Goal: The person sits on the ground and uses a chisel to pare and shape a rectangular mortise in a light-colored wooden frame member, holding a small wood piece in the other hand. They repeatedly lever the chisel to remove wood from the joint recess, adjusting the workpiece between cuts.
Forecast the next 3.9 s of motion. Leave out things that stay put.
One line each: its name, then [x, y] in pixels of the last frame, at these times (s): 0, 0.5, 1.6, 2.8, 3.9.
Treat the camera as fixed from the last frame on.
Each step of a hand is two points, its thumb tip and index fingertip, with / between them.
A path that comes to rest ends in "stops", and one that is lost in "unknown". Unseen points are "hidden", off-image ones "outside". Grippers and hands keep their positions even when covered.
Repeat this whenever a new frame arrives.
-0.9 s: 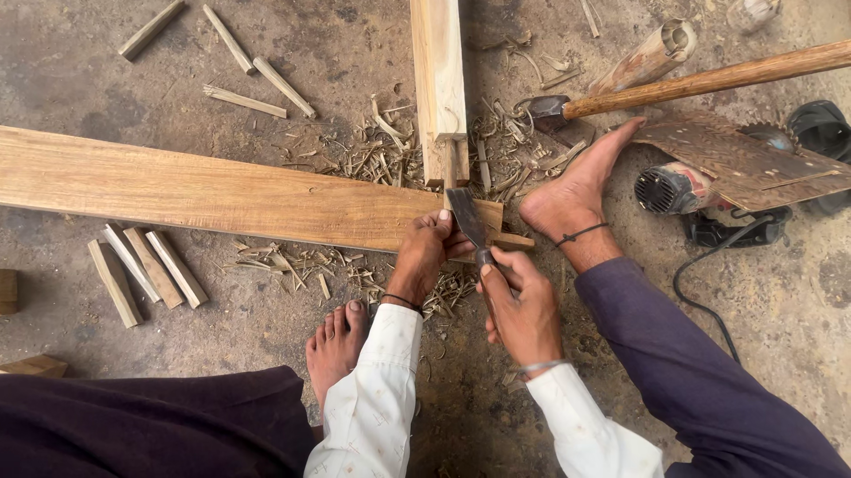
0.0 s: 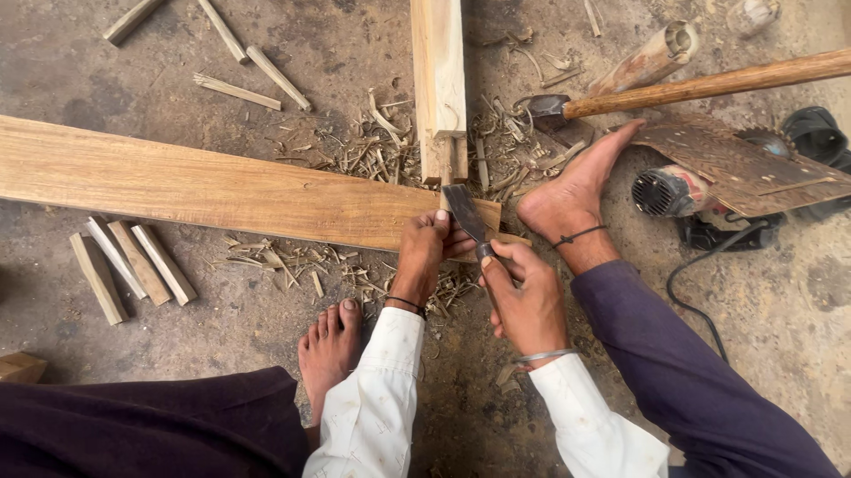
steel chisel with dark wooden handle: [481, 248] [481, 234] [487, 246] [485, 210] [481, 197]
right hand: [486, 270]/[489, 251] [482, 253]/[483, 236] [485, 274]/[488, 256] [484, 221]/[486, 208] [480, 209]/[483, 198]

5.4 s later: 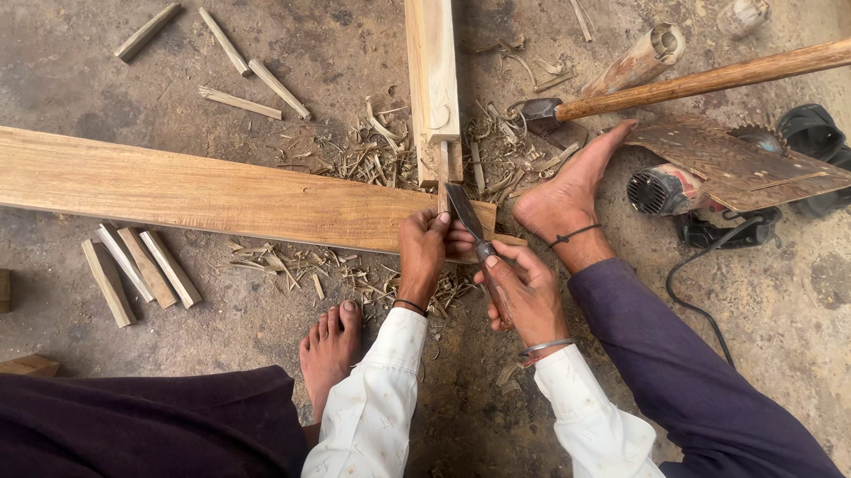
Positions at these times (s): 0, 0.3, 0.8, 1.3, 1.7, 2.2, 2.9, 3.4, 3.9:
steel chisel with dark wooden handle: [483, 247] [501, 252] [480, 260] [476, 247] [475, 207] [479, 241] [473, 213] [475, 237] [476, 229]
right hand: [492, 263]/[490, 246] [511, 271]/[509, 252] [490, 287]/[489, 268] [481, 268]/[480, 250] [481, 226]/[479, 212] [486, 256]/[484, 242] [478, 227]/[480, 213] [482, 254]/[482, 237] [478, 229]/[478, 216]

